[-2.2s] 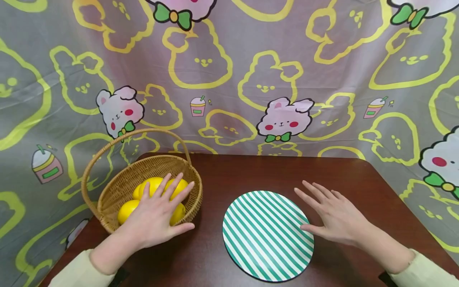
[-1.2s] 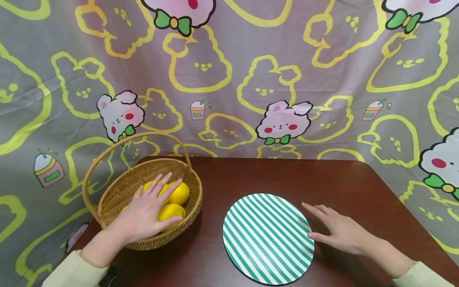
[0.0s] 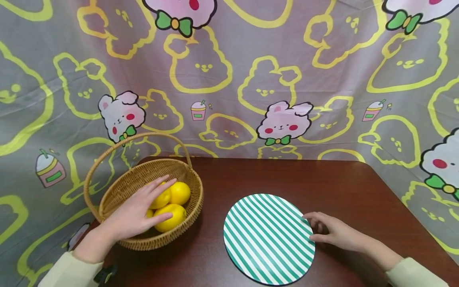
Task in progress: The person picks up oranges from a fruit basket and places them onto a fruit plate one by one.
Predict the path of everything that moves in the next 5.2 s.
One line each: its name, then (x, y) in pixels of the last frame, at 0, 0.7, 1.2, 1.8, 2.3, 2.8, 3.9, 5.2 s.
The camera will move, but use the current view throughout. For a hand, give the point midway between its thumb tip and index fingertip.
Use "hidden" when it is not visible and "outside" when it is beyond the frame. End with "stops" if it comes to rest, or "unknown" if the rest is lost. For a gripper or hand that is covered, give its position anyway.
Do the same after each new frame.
yellow lemon-like citrus fruit: (158, 195) (158, 195) (158, 195) (158, 195) (158, 195) (156, 195) (156, 195) (203, 201)
left hand: (173, 197) (164, 191) (161, 189) (160, 189) (161, 189) (162, 192) (162, 193) (208, 203)

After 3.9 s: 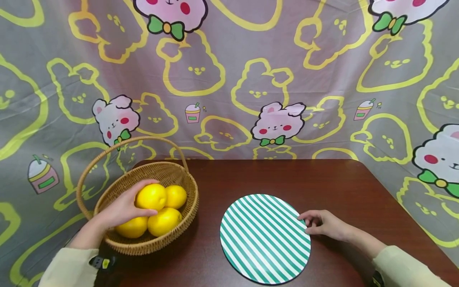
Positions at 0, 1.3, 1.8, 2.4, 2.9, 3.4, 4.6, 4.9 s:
yellow lemon-like citrus fruit: (151, 198) (197, 202) (222, 211) (248, 215) (261, 208) (274, 204) (281, 213) (281, 212)
left hand: (157, 196) (203, 205) (230, 214) (254, 217) (268, 210) (279, 206) (285, 216) (285, 216)

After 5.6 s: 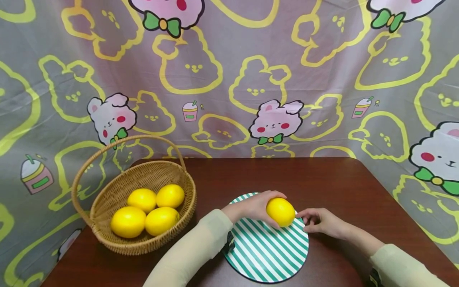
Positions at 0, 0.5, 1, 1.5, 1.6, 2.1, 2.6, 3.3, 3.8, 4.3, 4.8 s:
left hand: (283, 213) (283, 211) (278, 209) (263, 211) (262, 212) (247, 214) (226, 211) (186, 198) (169, 194) (162, 193) (162, 204)

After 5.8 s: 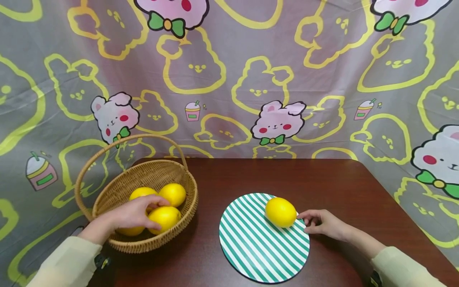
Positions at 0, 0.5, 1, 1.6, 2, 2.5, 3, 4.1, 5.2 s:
yellow lemon-like citrus fruit: (164, 220) (164, 219) (164, 219) (163, 216) (161, 211) (162, 205) (169, 201) (194, 199) (233, 215)
left hand: (166, 218) (167, 220) (166, 221) (165, 217) (165, 212) (165, 205) (171, 201) (196, 200) (235, 216)

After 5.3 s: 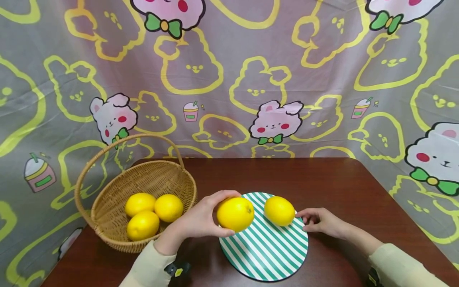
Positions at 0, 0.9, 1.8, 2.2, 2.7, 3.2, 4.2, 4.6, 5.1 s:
yellow lemon-like citrus fruit: (235, 214) (249, 207) (251, 205) stops
left hand: (238, 215) (251, 208) (254, 205) (252, 207) (252, 207) (253, 206) (252, 203) (253, 199) (253, 196)

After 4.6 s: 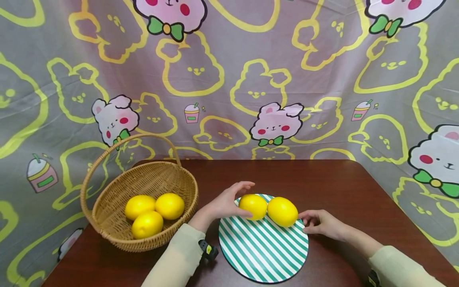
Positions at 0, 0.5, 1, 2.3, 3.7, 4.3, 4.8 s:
left hand: (254, 200) (253, 198) (235, 206) (173, 192) (170, 198) stops

